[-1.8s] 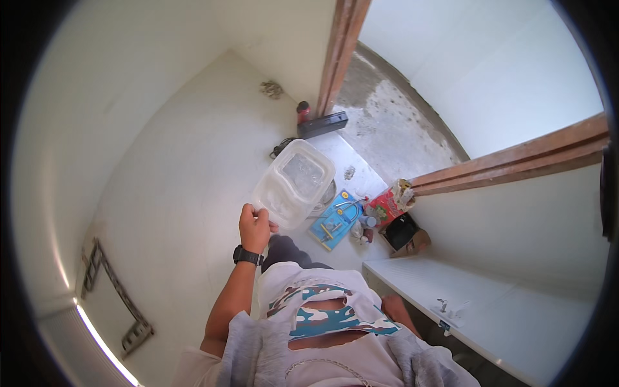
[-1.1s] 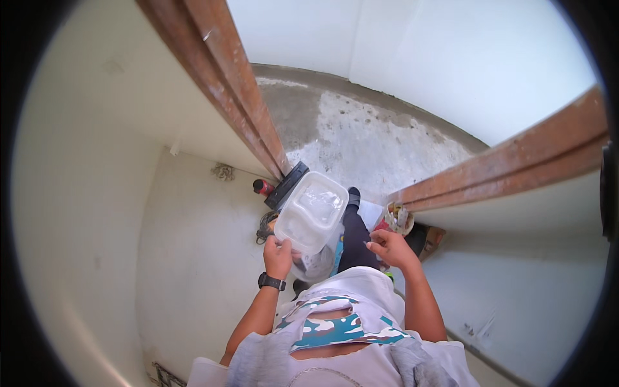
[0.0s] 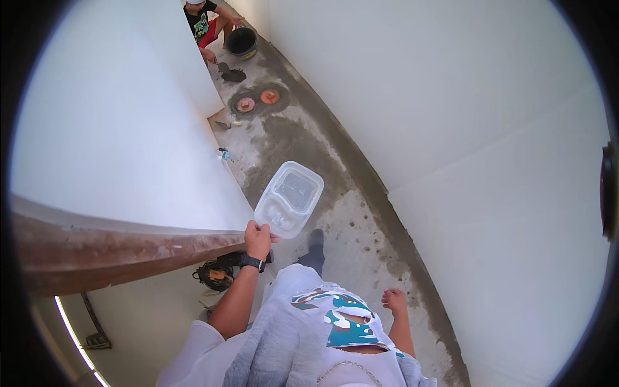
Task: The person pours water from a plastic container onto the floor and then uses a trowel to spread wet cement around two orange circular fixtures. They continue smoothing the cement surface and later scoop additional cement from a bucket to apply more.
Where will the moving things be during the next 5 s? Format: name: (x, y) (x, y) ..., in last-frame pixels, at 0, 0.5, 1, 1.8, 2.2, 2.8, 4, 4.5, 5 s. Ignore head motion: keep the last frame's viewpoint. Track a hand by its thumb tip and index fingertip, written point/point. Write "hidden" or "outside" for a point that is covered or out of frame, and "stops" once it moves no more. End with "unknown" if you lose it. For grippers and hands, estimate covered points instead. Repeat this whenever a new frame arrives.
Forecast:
clear plastic divided container: (288, 199) (269, 141) (241, 85) (231, 84) (224, 83) (222, 78) (224, 82) (222, 111) (219, 131)
pointed trowel with pale wooden handle: (225, 125) (225, 125) (225, 125) (225, 125) (225, 125) (225, 125) (225, 125) (241, 112) (256, 100)
left hand: (266, 225)/(263, 228) (256, 166)/(255, 169) (238, 102)/(238, 104) (229, 93)/(229, 95) (222, 90)/(219, 94) (218, 83)/(217, 86) (216, 90)/(216, 92) (218, 119)/(219, 120) (220, 140)/(220, 141)
right hand: (385, 290)/(385, 292) (397, 218)/(397, 223) (356, 95)/(359, 100) (303, 76)/(306, 76) (289, 76)/(290, 75) (296, 81)/(299, 80) (252, 112)/(251, 114) (232, 138)/(232, 136) (267, 97)/(263, 96)

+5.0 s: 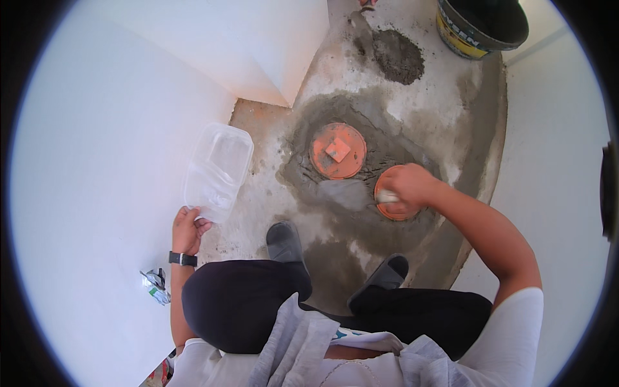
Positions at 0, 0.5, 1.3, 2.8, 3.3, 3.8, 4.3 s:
clear plastic divided container: (219, 172) (246, 166) (313, 106) (331, 68) stops
pointed trowel with pale wooden handle: (356, 195) (435, 165) (456, 144) hidden (463, 143) stops
left hand: (196, 207)/(196, 210) (229, 195)/(228, 196) (272, 126)/(273, 127) (296, 85)/(294, 88) stops
right hand: (388, 207)/(389, 189) (453, 191)/(462, 182) (461, 164)/(468, 159) (465, 134)/(462, 130) (469, 136)/(466, 132) stops

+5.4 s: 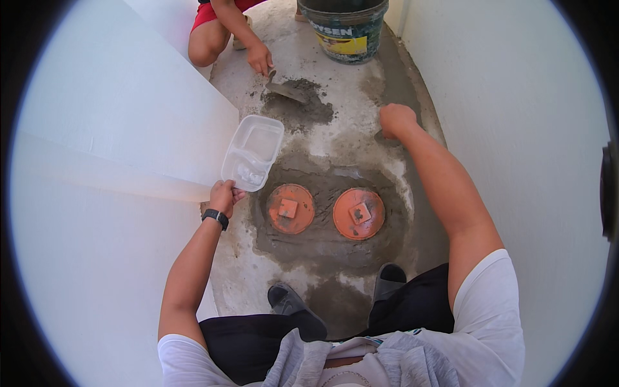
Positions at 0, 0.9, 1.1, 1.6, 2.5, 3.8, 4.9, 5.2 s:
clear plastic divided container: (252, 153) (255, 152) (255, 154) (256, 152) (263, 151) (259, 126) (260, 114) (255, 125)
left hand: (231, 180)/(232, 182) (233, 179)/(233, 181) (233, 180)/(233, 181) (235, 178)/(235, 179) (242, 175)/(240, 178) (240, 145)/(240, 148) (243, 128)/(241, 132) (238, 146)/(240, 149)
right hand: (394, 130)/(389, 125) (392, 129)/(388, 125) (392, 128)/(388, 125) (391, 128)/(387, 125) (388, 128)/(384, 126) stops

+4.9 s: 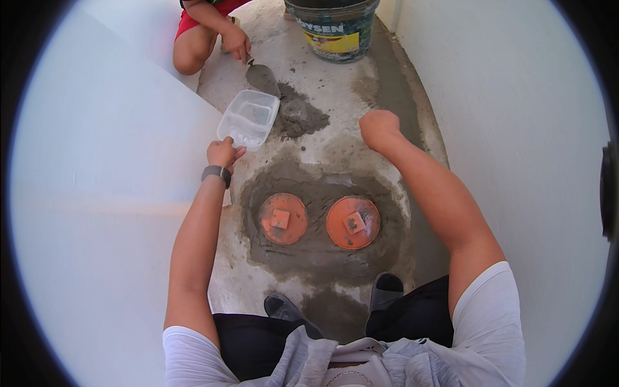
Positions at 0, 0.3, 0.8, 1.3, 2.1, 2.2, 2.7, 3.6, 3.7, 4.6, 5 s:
clear plastic divided container: (249, 120) (245, 132) (247, 179) (237, 237) (227, 283) (230, 286) (223, 290) stops
pointed trowel with pale wooden handle: hidden hidden hidden (382, 143) (364, 149) (348, 161) (301, 183) (347, 166) (353, 165) (365, 151) (375, 135)
left hand: (231, 138)/(229, 141) (227, 156)/(229, 159) (222, 205)/(223, 205) (214, 262)/(215, 262) (225, 309)/(230, 310) (232, 313)/(238, 314) (208, 314)/(207, 317) (219, 277)/(213, 278) (223, 283)/(216, 284) (215, 267)/(209, 267) (215, 266)/(208, 265)
right hand: (374, 134)/(372, 131) (377, 133)/(374, 131) (376, 129)/(374, 126) (382, 135)/(385, 124) (370, 138)/(379, 135) (352, 149)/(363, 145) (311, 181)/(326, 172) (360, 161)/(374, 161) (367, 160)/(379, 158) (377, 150)/(394, 146) (385, 137)/(405, 136)

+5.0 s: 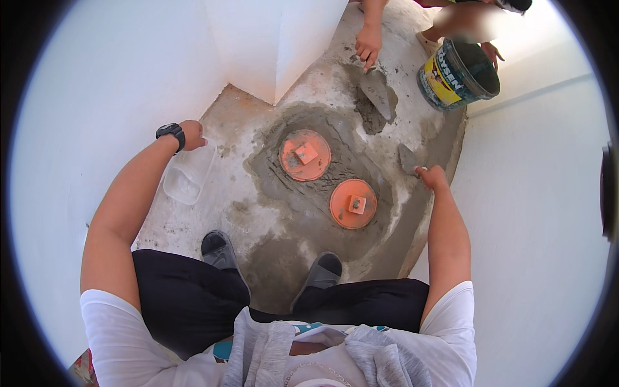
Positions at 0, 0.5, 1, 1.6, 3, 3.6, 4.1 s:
pointed trowel with pale wooden handle: (409, 162) (413, 156) (416, 137) (410, 121) (385, 142) (360, 161) (374, 158)
left hand: (204, 143)/(196, 137) (202, 143)/(194, 138) (197, 150)/(189, 147) (190, 157)/(182, 156) (186, 153)/(179, 152) stops
right hand: (416, 169)/(426, 180) (416, 165)/(427, 172) (415, 142)/(420, 155) (408, 135)/(417, 137) (394, 144)/(392, 154) (358, 184)/(367, 179) (389, 174)/(397, 165)

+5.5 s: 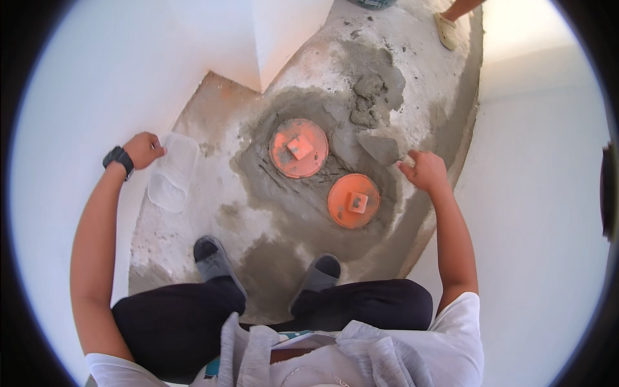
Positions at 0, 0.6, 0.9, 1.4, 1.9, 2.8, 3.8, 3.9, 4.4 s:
pointed trowel with pale wooden handle: (384, 150) (345, 146) (351, 136) (351, 134) (418, 105) (382, 82) (416, 137) (410, 136) (373, 138)
left hand: (163, 151)/(153, 153) (158, 155)/(148, 158) (157, 161)/(147, 165) (163, 164)/(152, 168) (168, 171)/(157, 177) (184, 180)/(173, 183) (169, 181)/(159, 186) (168, 182)/(158, 186) (162, 180)/(152, 185)
right hand: (400, 164)/(413, 164) (366, 155)/(368, 156) (375, 136)/(378, 133) (369, 139)/(380, 132) (421, 119)/(432, 123) (398, 109)/(400, 98) (421, 152)/(428, 152) (416, 151)/(424, 151) (392, 148)/(396, 154)

